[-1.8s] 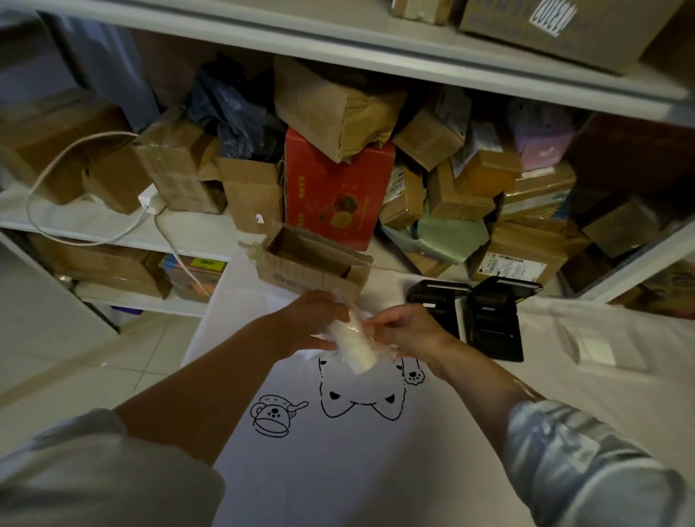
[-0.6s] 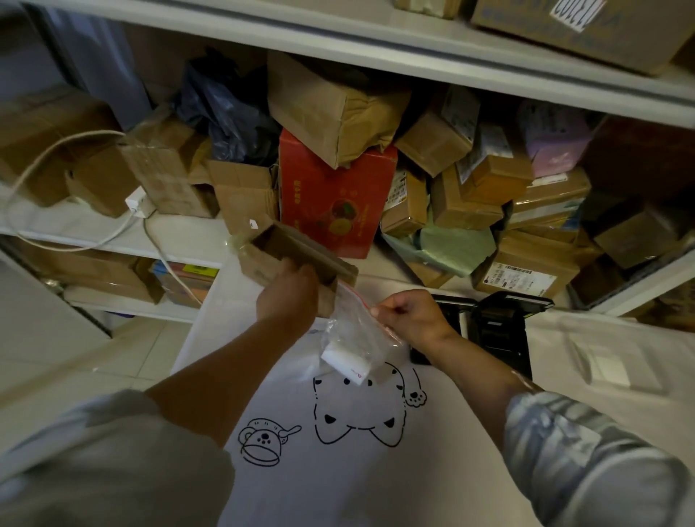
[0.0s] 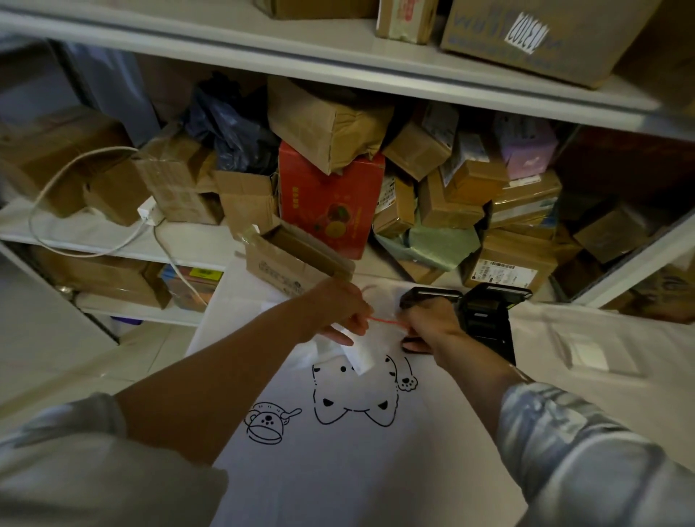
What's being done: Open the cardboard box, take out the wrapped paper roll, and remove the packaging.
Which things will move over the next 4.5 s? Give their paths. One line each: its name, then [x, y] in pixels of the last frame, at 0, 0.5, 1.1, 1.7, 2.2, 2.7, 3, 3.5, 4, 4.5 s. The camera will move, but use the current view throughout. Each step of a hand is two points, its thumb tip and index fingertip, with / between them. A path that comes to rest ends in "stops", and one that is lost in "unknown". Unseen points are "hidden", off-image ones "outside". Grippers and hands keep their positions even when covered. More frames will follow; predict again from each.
white paper roll: [357, 353] [345, 363] [331, 384] [346, 389] [354, 346] [356, 315] [365, 310] [386, 301] [376, 294] [375, 312]
clear zip bag with red strip: [367, 335] [356, 350] [342, 373] [352, 377] [362, 342] [364, 319] [367, 316] [369, 320] [353, 317] [340, 325]
left hand: [370, 307]/[370, 311] [343, 321]/[344, 311] [322, 349]/[322, 344] [340, 363]/[334, 364] [337, 331]/[341, 320] [361, 289]/[360, 288] [352, 289]/[346, 295] [379, 291]/[378, 295] [355, 285]/[360, 281] [328, 303]/[339, 298]
right hand: [400, 314]/[399, 314] [392, 314]/[367, 313] [354, 357]/[350, 369] [370, 367]/[360, 377] [366, 336]/[362, 336] [359, 317]/[365, 311] [345, 312]/[358, 300] [372, 306]/[376, 292] [359, 299]/[366, 281] [384, 311]/[390, 302]

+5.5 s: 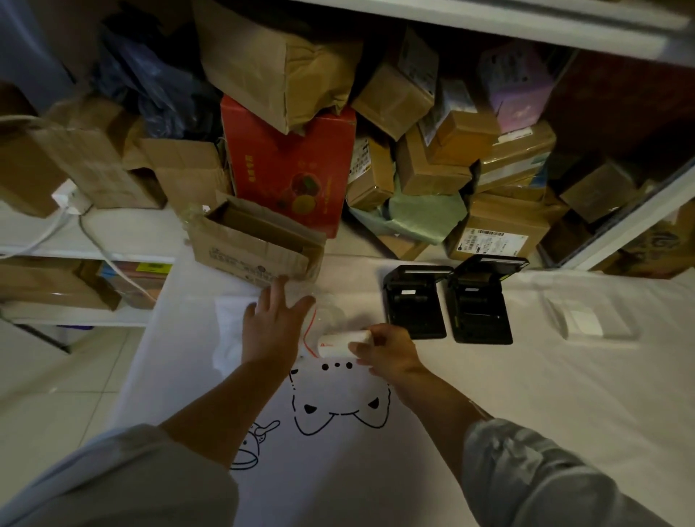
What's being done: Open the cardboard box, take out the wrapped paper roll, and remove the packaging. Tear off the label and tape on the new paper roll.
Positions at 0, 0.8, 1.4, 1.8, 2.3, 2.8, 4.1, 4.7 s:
white paper roll: [344, 344] [383, 357] [401, 340] [419, 337] [426, 321] [429, 313] [428, 309] [429, 299]
clear zip bag with red strip: [305, 331] [352, 354] [365, 347] [364, 366] hidden hidden hidden hidden
left hand: [297, 344]/[308, 304] [323, 379]/[328, 353] [378, 388]/[366, 388] [372, 324]/[369, 332] [425, 321]/[406, 311] [428, 324]/[416, 299] [426, 305]/[418, 279] [428, 292]/[413, 290]
right hand: [346, 346]/[355, 337] [394, 361]/[390, 338] [413, 339]/[409, 325] [431, 337]/[432, 323] [442, 316]/[435, 312] [443, 312]/[437, 297] [436, 313]/[430, 299] [435, 297]/[433, 278]

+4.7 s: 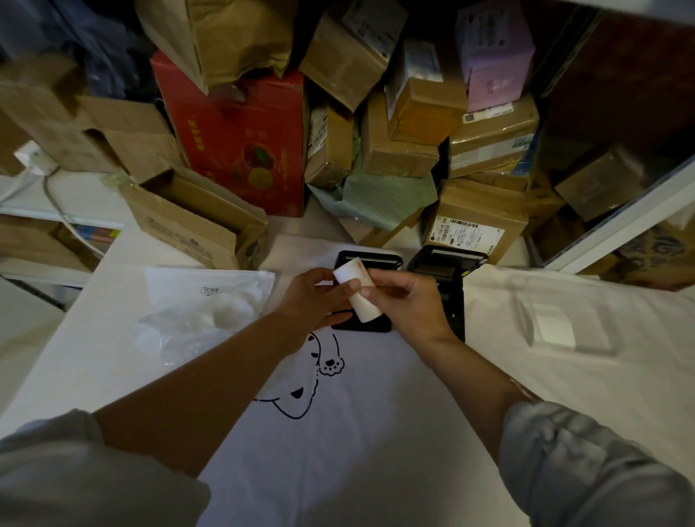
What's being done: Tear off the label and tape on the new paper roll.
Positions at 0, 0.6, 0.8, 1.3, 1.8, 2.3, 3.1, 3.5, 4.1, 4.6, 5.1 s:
white paper roll: [359, 289] [362, 287] [361, 288] [360, 290] [362, 291] [362, 291] [365, 286] [369, 280] [397, 246] [395, 263] [401, 263]
left hand: [356, 281]/[349, 278] [356, 275]/[364, 266] [354, 274]/[363, 265] [355, 273]/[366, 266] [358, 274]/[366, 270] [356, 273]/[365, 269] [368, 279]/[369, 260] [355, 274]/[366, 256] [383, 237]/[389, 224] [391, 257]/[384, 248] [404, 260]/[397, 239]
right hand: [363, 288]/[367, 267] [364, 283]/[369, 274] [360, 284]/[371, 278] [359, 287]/[370, 277] [359, 287]/[371, 282] [359, 292]/[369, 270] [348, 299]/[365, 261] [364, 292]/[376, 252] [394, 247]/[398, 233] [397, 264]/[391, 244] [411, 246]/[395, 237]

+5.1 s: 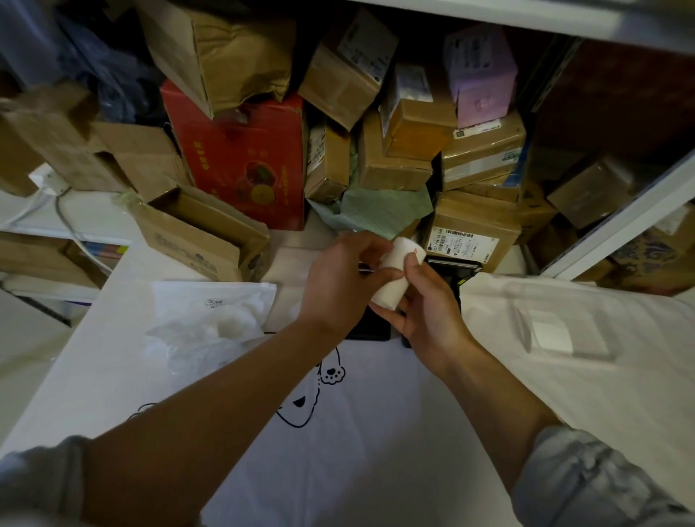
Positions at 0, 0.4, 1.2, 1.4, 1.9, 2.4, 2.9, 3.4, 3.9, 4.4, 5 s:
white paper roll: [396, 272] [401, 258] [394, 277] [393, 281] [391, 283] [398, 270] [390, 255] [399, 257] [410, 246] [406, 246] [390, 239]
left hand: [399, 269]/[392, 249] [397, 258]/[392, 241] [385, 267]/[380, 267] [378, 268]/[372, 263] [376, 273]/[374, 273] [386, 264]/[385, 262] [368, 243]/[370, 246] [381, 253]/[380, 250] [394, 238]/[391, 227] [384, 222]/[381, 209] [393, 227]/[391, 214]
right hand: [405, 256]/[390, 248] [410, 245]/[391, 239] [401, 259]/[395, 247] [396, 262]/[391, 253] [394, 260]/[389, 256] [405, 252]/[393, 247] [395, 259]/[389, 237] [399, 254]/[402, 230] [416, 243]/[402, 230] [425, 241]/[397, 238] [389, 274]/[396, 220]

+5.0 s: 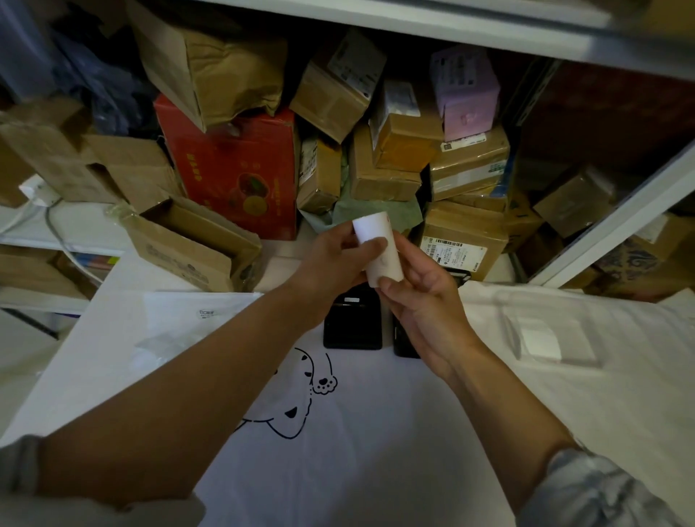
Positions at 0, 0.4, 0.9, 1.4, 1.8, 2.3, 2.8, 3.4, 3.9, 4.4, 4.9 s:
white paper roll: [379, 249] [377, 243] [391, 236] [401, 241] [405, 238] [402, 242] [399, 245] [406, 245] [402, 252] [412, 252] [406, 259]
left hand: [382, 237]/[380, 225] [368, 233]/[375, 214] [399, 263]/[405, 217] [402, 264]/[414, 229] [410, 248]/[413, 223] [406, 246]/[407, 219] [405, 250]/[394, 229] [405, 240]/[414, 223] [404, 250]/[402, 231] [411, 237]/[420, 234] [395, 248]/[405, 247]
right hand: [379, 283]/[385, 231] [392, 270]/[396, 238] [393, 265]/[408, 224] [409, 248]/[407, 227] [419, 247]/[421, 220] [413, 252]/[418, 221] [402, 255]/[418, 222] [412, 251]/[426, 219] [405, 261]/[420, 228] [416, 256]/[433, 226] [405, 266]/[423, 231]

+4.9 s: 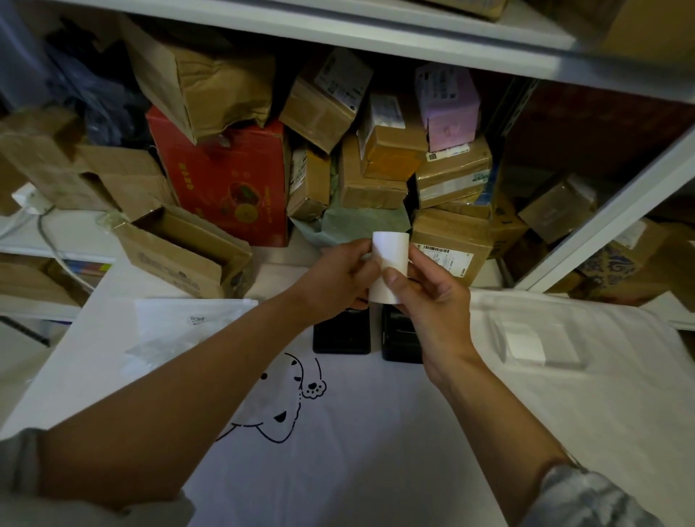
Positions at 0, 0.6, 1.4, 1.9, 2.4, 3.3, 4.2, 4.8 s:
white paper roll: [389, 266] [387, 265] [389, 262] [393, 276] [386, 288] [370, 317] [374, 256] [490, 167]
left hand: [378, 256]/[388, 255] [368, 264]/[384, 248] [372, 243]/[379, 219] [387, 263]/[388, 245] [378, 280]/[375, 270] [367, 326]/[370, 300] [355, 253]/[373, 238] [460, 171]/[488, 139]
right hand: [387, 274]/[405, 239] [381, 268]/[407, 237] [397, 265]/[391, 246] [400, 270]/[397, 248] [380, 300]/[391, 266] [374, 331]/[380, 303] [367, 269]/[378, 234] [480, 193]/[523, 112]

